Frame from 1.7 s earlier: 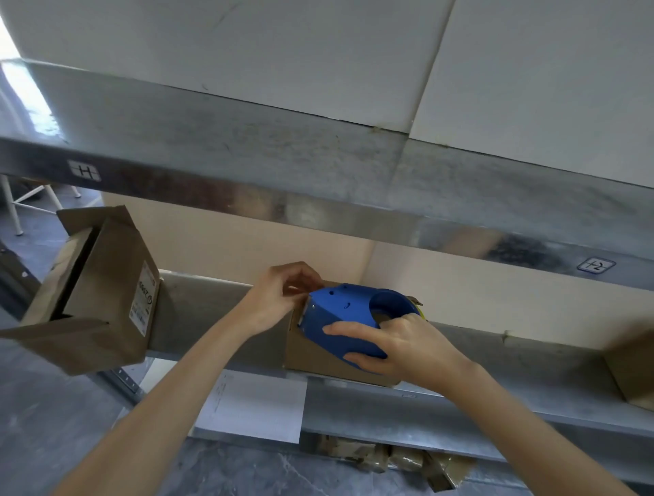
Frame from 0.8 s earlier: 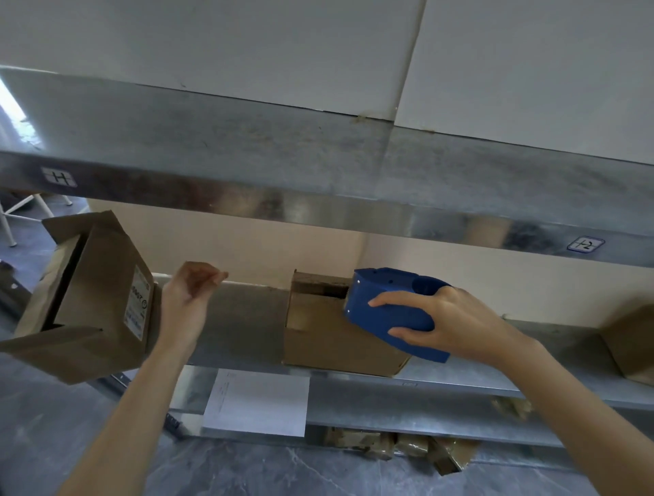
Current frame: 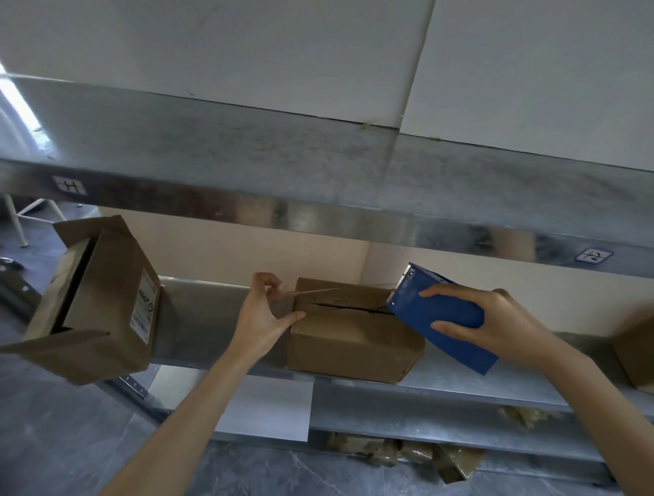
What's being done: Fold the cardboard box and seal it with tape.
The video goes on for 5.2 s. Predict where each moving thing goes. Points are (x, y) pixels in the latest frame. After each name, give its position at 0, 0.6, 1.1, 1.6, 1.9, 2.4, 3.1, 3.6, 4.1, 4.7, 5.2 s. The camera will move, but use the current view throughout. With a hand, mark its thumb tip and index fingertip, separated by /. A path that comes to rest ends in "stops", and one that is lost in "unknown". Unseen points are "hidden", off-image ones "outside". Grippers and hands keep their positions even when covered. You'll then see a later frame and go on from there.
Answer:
blue tape dispenser: (442, 316) (431, 317) (431, 317) (433, 316) (432, 315) (431, 315) (432, 314) (432, 314) (434, 320) (439, 340) (461, 336)
left hand: (305, 314)/(279, 285) (303, 316)/(282, 294) (303, 318)/(276, 291) (297, 313)/(270, 291) (273, 304)/(267, 305) (286, 307)/(277, 308) (288, 304)/(282, 301) (303, 287)/(293, 283) (358, 312)/(341, 280) (364, 352)/(342, 287) (365, 355)/(345, 286)
right hand: (438, 327)/(421, 296) (417, 316)/(403, 295) (415, 313)/(399, 296) (411, 312)/(395, 298) (411, 312)/(395, 298) (412, 312)/(396, 297) (414, 313)/(398, 297) (412, 313)/(397, 297) (414, 318)/(399, 301) (426, 342)/(408, 318) (453, 341)/(433, 316)

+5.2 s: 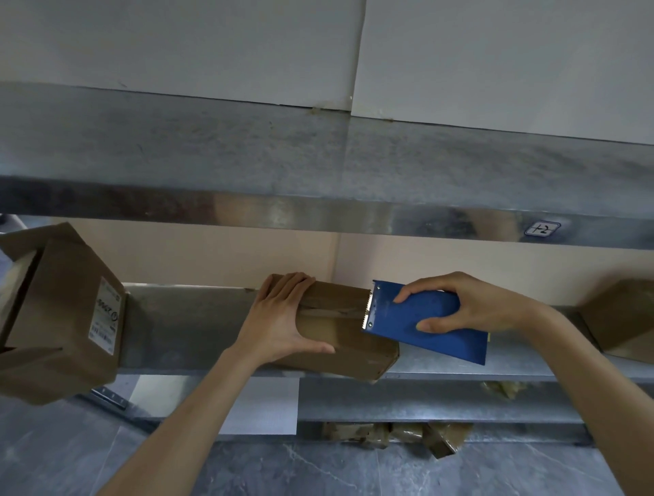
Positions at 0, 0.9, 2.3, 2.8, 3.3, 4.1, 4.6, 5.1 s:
small brown cardboard box: (329, 329) (332, 326) (347, 319) (348, 320) (349, 319) (342, 316) stops
blue tape dispenser: (425, 320) (469, 313) (494, 318) (502, 317) (479, 319) (425, 313) (421, 315) (421, 309)
left hand: (335, 346)/(314, 278) (335, 343)/(314, 276) (334, 341)/(314, 274) (334, 342)/(315, 275) (335, 341)/(315, 275) (339, 336)/(310, 273) (329, 332)/(308, 269) (329, 333)/(308, 268)
right hand: (418, 326)/(397, 302) (459, 319)/(437, 293) (469, 329)/(447, 310) (477, 329)/(456, 309) (440, 330)/(423, 314) (409, 328)/(402, 298) (400, 330)/(405, 293) (405, 291)/(412, 266)

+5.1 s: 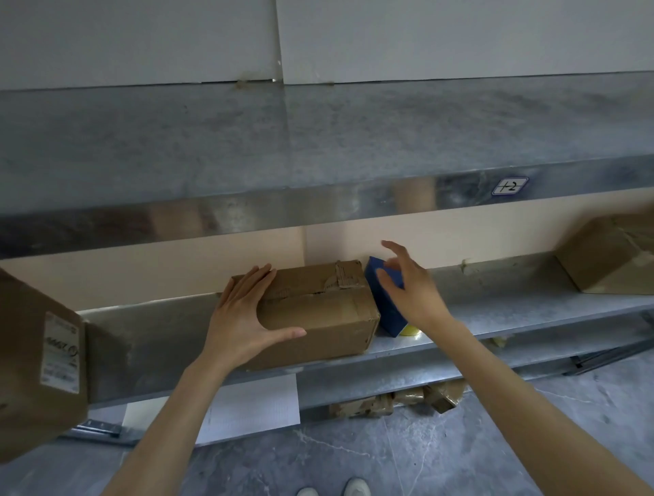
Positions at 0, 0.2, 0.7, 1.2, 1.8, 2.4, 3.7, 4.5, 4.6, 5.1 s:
left hand: (305, 330)/(274, 263) (305, 330)/(275, 266) (280, 293)/(254, 263) (282, 290)/(259, 267) (279, 293)/(243, 266) (278, 296)/(245, 269) (303, 309)/(240, 269) (270, 297)/(250, 266) (270, 297)/(250, 264) (271, 296)/(242, 264)
right hand: (380, 269)/(385, 241) (333, 273)/(335, 248) (320, 286)/(335, 249) (321, 282)/(339, 244) (333, 279)/(347, 244) (343, 278)/(348, 248) (309, 306)/(343, 259) (314, 288)/(338, 258) (324, 284)/(339, 258) (335, 282)/(344, 256)

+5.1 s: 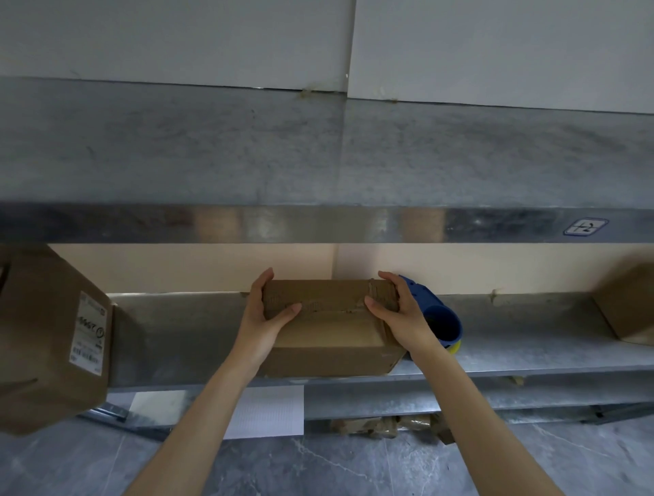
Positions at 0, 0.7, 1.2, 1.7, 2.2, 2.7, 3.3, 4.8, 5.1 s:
small brown cardboard box: (331, 326) (317, 344) (354, 370) (421, 394) (429, 395) (398, 403) stops
blue tape dispenser: (435, 314) (435, 314) (435, 314) (435, 314) (435, 314) (425, 312) (423, 312) (443, 364) (434, 410)
left hand: (299, 304)/(273, 268) (308, 344)/(274, 280) (291, 321)/(258, 299) (343, 343)/(307, 322) (325, 345)/(297, 314) (315, 357)/(284, 323) (311, 359)/(284, 334) (354, 341)/(361, 308) (346, 364)/(380, 341)
right hand: (366, 298)/(376, 272) (385, 283)/(375, 278) (383, 313)/(383, 304) (391, 332)/(381, 310) (399, 318)/(388, 315) (406, 343)/(401, 313) (416, 340)/(394, 310) (439, 390)/(415, 352) (439, 441)/(398, 402)

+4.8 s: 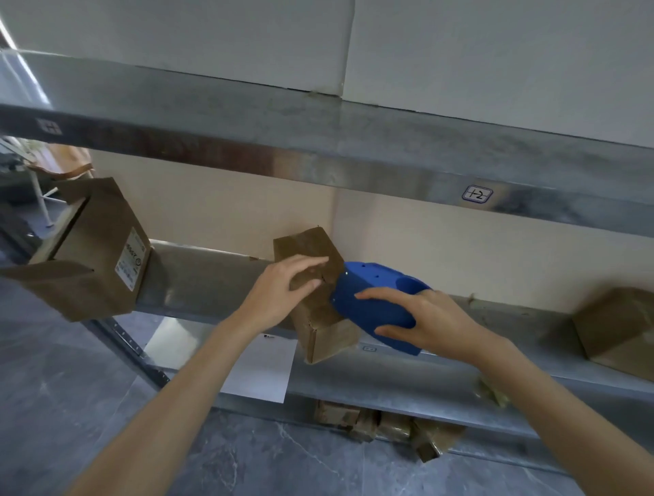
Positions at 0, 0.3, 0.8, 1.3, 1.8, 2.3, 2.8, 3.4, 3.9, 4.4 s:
blue tape dispenser: (381, 304) (362, 328) (354, 337) (358, 336) (397, 338) (439, 351) (432, 349) (427, 344) (426, 343) (426, 338)
left hand: (319, 281)/(329, 257) (311, 298)/(340, 284) (308, 310)/(334, 301) (309, 311)/(331, 305) (282, 306)/(290, 296) (293, 335)/(299, 317) (299, 327)/(306, 305) (306, 330)/(310, 303) (307, 320)/(308, 310) (305, 312)/(307, 308)
right hand: (376, 325)/(359, 288) (362, 350)/(336, 316) (354, 360)/(330, 323) (355, 360)/(333, 320) (399, 362)/(373, 325) (432, 371)/(413, 339) (425, 366)/(408, 334) (418, 359)/(399, 324) (417, 360)/(397, 324) (418, 353)/(397, 319)

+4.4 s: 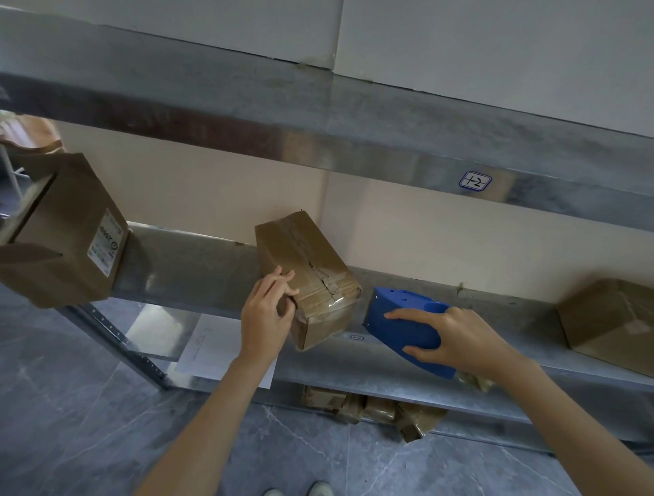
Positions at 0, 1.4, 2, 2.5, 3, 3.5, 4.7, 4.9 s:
small brown cardboard box: (309, 277) (310, 273) (303, 271) (262, 271) (257, 263) (267, 261) (240, 248) (238, 243)
blue tape dispenser: (414, 328) (414, 328) (409, 324) (354, 320) (360, 315) (372, 310) (352, 275) (353, 277)
left hand: (291, 300)/(293, 297) (296, 304)/(295, 296) (322, 325)/(298, 286) (257, 319)/(250, 269) (263, 317)/(253, 269) (263, 318)/(252, 270) (268, 315)/(253, 270) (268, 315)/(252, 269)
right hand: (406, 344)/(386, 309) (405, 343)/(388, 306) (401, 332)/(385, 299) (349, 339)/(328, 307) (357, 332)/(335, 305) (367, 323)/(344, 296) (343, 287)/(341, 258) (342, 290)/(341, 265)

